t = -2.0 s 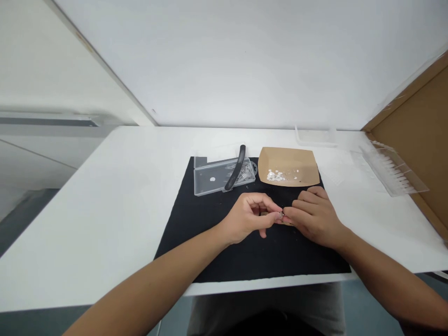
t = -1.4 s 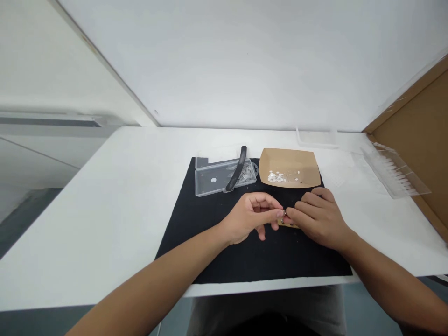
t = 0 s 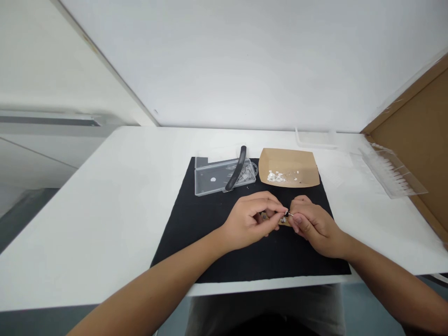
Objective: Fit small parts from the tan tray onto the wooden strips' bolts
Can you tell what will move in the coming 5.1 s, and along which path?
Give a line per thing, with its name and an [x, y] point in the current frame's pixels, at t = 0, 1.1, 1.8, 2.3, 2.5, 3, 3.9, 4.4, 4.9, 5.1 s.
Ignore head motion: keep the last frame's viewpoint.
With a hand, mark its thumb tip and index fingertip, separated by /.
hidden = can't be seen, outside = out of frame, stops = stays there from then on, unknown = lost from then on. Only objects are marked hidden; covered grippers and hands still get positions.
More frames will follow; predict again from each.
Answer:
small metal fitting with white tip: [288, 214] [283, 221] [285, 220] [286, 218] [285, 219] [285, 221] [288, 222] stops
left hand: [282, 216]/[287, 215] [278, 220]/[279, 227] [285, 227]/[280, 226] [282, 218]/[286, 217] [281, 218]/[286, 217] [283, 222]/[286, 220] [284, 224]/[288, 221] [284, 232]/[287, 224] [288, 234]/[291, 227] [287, 230]/[289, 222]
right hand: [295, 215]/[298, 233] [283, 226]/[289, 232] [288, 223]/[293, 238] [286, 222]/[294, 233] [284, 222]/[292, 229] [284, 227]/[291, 230] [285, 225]/[291, 228] [285, 221]/[290, 223] [292, 232]/[291, 234] [291, 228]/[292, 231]

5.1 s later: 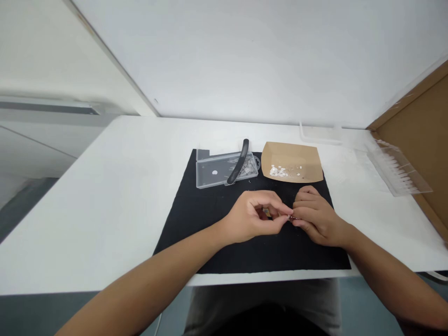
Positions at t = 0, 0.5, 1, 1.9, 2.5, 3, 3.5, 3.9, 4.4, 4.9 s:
left hand: [290, 224]/[291, 217] [291, 218]/[287, 214] [286, 219]/[285, 218] [280, 219]/[277, 222] [284, 219]/[283, 216] [281, 219]/[277, 222] [284, 224]/[276, 222] [290, 224]/[286, 218] [288, 221]/[284, 218] [285, 221]/[281, 218]
right hand: [293, 222]/[294, 226] [290, 217]/[292, 219] [289, 217]/[290, 218] stops

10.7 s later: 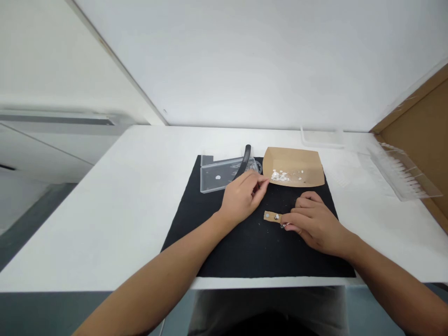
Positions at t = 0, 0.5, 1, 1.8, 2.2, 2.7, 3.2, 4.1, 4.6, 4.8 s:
small metal fitting with white tip: [283, 226] [286, 218] stops
left hand: [266, 182]/[267, 184] [265, 178]/[267, 179] [267, 183]/[272, 180] [288, 224]/[295, 214] [286, 222]/[292, 215] [272, 214]/[279, 210] [268, 214]/[272, 212] [267, 213]/[271, 212] [265, 216]/[270, 210] [265, 220]/[269, 214]
right hand: [287, 224]/[281, 224] [289, 218]/[284, 220] [290, 213]/[284, 215] [289, 219]/[290, 229] [287, 218]/[281, 222] [286, 223]/[281, 211] [285, 224]/[281, 215] stops

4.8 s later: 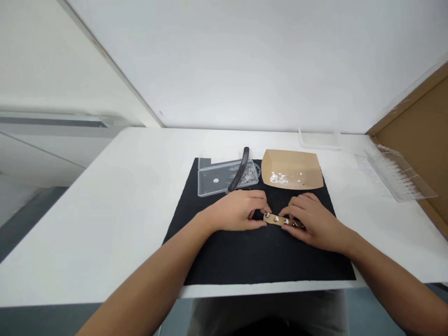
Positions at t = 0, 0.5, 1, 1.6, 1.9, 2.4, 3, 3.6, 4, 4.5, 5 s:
small metal fitting with white tip: [277, 218] [276, 218] [276, 219] [277, 218] [280, 219] [281, 220] [290, 217] stops
left hand: [265, 223]/[269, 217] [267, 222]/[267, 220] [268, 223]/[267, 221] [268, 222]/[269, 219] [270, 223]/[270, 220] [270, 224]/[270, 219] [279, 225]/[286, 218] [282, 224]/[288, 220] [283, 225]/[287, 220] [282, 225]/[284, 223] [283, 222]/[283, 220]
right hand: [285, 226]/[282, 220] [285, 226]/[281, 220] [285, 226]/[281, 220] [283, 224]/[282, 216] [278, 223]/[282, 218] [283, 219]/[284, 221] [290, 218]/[291, 221] [289, 223]/[287, 223] [289, 224]/[287, 223] [288, 224]/[292, 222] [287, 225]/[288, 223]

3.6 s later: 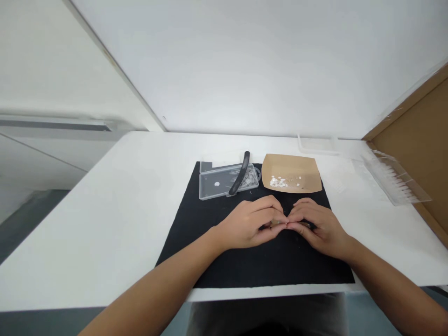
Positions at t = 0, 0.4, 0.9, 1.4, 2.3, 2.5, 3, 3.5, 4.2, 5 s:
left hand: [282, 227]/[287, 223] [283, 228]/[287, 223] [282, 228]/[284, 226] [283, 225]/[283, 223] [281, 218]/[286, 219] [282, 217]/[287, 218] [283, 216]/[286, 218] [282, 217]/[284, 219] [285, 220]/[286, 220] [287, 222]/[287, 221]

